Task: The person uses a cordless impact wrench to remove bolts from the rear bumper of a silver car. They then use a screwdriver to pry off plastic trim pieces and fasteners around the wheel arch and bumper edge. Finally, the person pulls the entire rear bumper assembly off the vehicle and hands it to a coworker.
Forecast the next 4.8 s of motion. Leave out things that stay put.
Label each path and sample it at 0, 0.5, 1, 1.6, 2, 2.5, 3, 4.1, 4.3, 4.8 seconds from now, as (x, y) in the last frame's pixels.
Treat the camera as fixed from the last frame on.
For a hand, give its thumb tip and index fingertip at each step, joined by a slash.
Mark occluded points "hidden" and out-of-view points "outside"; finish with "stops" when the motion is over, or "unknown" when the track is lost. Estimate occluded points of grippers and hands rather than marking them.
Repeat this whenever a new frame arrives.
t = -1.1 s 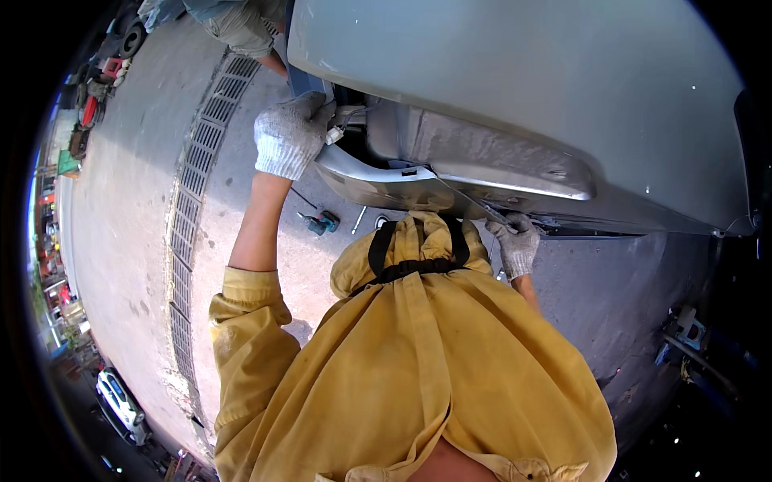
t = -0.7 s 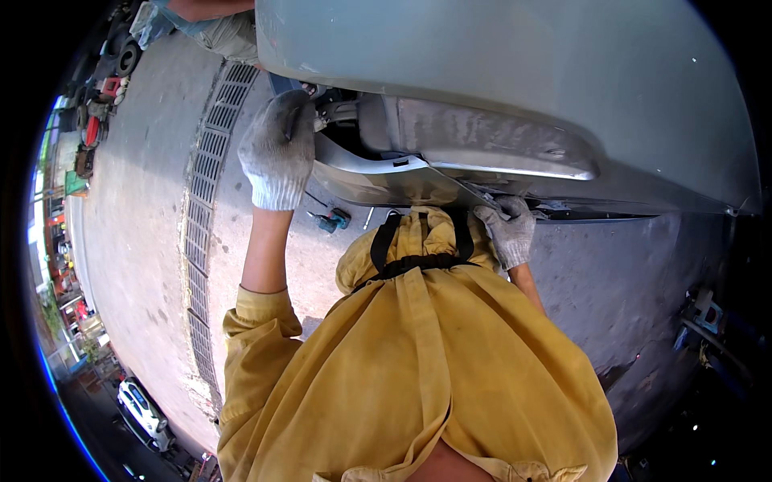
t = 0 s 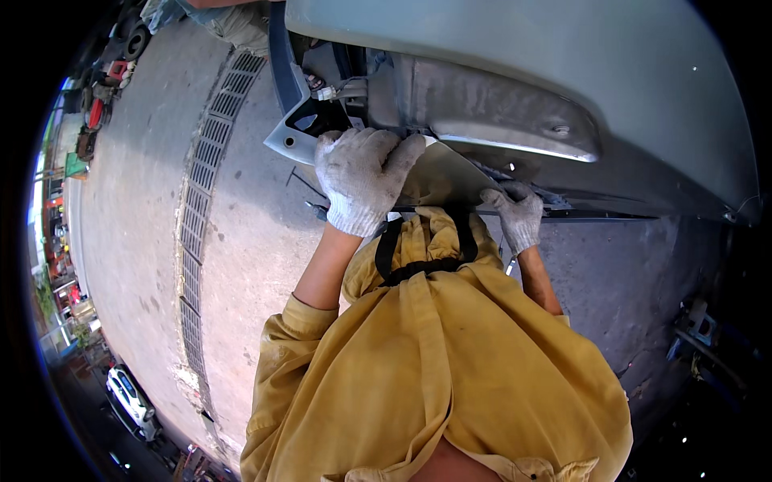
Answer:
silver rear bumper: (416, 178) (313, 139) (326, 124) (322, 139) (281, 142) (229, 187) (213, 223) (170, 204) (156, 194) (132, 158)
left hand: (417, 143)/(394, 155) (386, 133)/(378, 156) (406, 104)/(396, 125) (391, 128)/(382, 142) (348, 140)/(343, 161) (307, 198)/(308, 211) (272, 295)/(258, 293) (182, 249)/(191, 244) (175, 223)/(180, 221) (160, 162)/(169, 160)
right hand: (484, 193)/(494, 189) (478, 197)/(496, 189) (462, 171)/(477, 162) (427, 171)/(435, 167) (401, 189)/(409, 183) (370, 229)/(375, 222) (333, 264)/(334, 257) (264, 242)/(260, 237) (254, 228)/(248, 220) (224, 136)/(220, 130)

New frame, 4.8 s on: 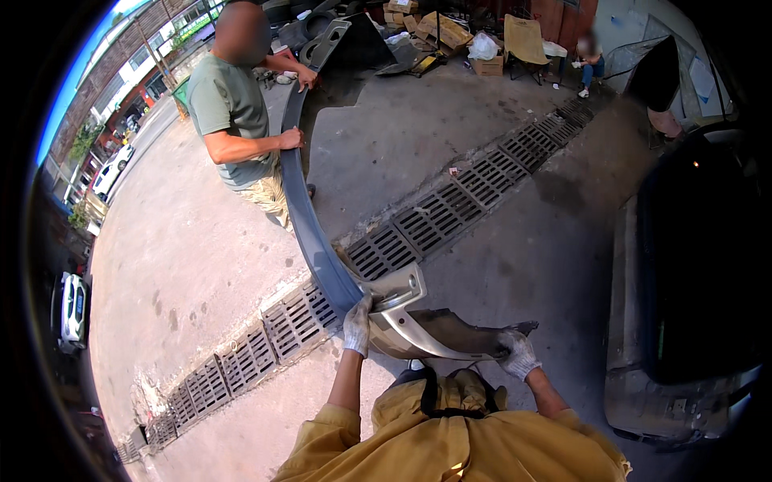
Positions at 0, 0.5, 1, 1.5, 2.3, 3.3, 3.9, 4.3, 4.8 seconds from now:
silver rear bumper: (311, 235) (311, 157) (325, 120) (337, 104) (343, 115) (327, 120) (319, 106) (314, 101) (311, 106)
left hand: (364, 296)/(376, 300) (358, 187)/(366, 194) (363, 133)/(364, 144) (359, 122)/(360, 128) (337, 135)/(326, 148) (314, 162)/(309, 169) (356, 148)/(361, 149) (342, 148)/(348, 149) (357, 140)/(364, 144)
right hand: (497, 353)/(498, 343) (469, 218)/(470, 213) (442, 160)/(439, 153) (416, 137)/(410, 137) (386, 142)/(383, 144) (417, 126)/(415, 126) (364, 131)/(363, 129) (361, 111)/(364, 110) (449, 157)/(453, 162)

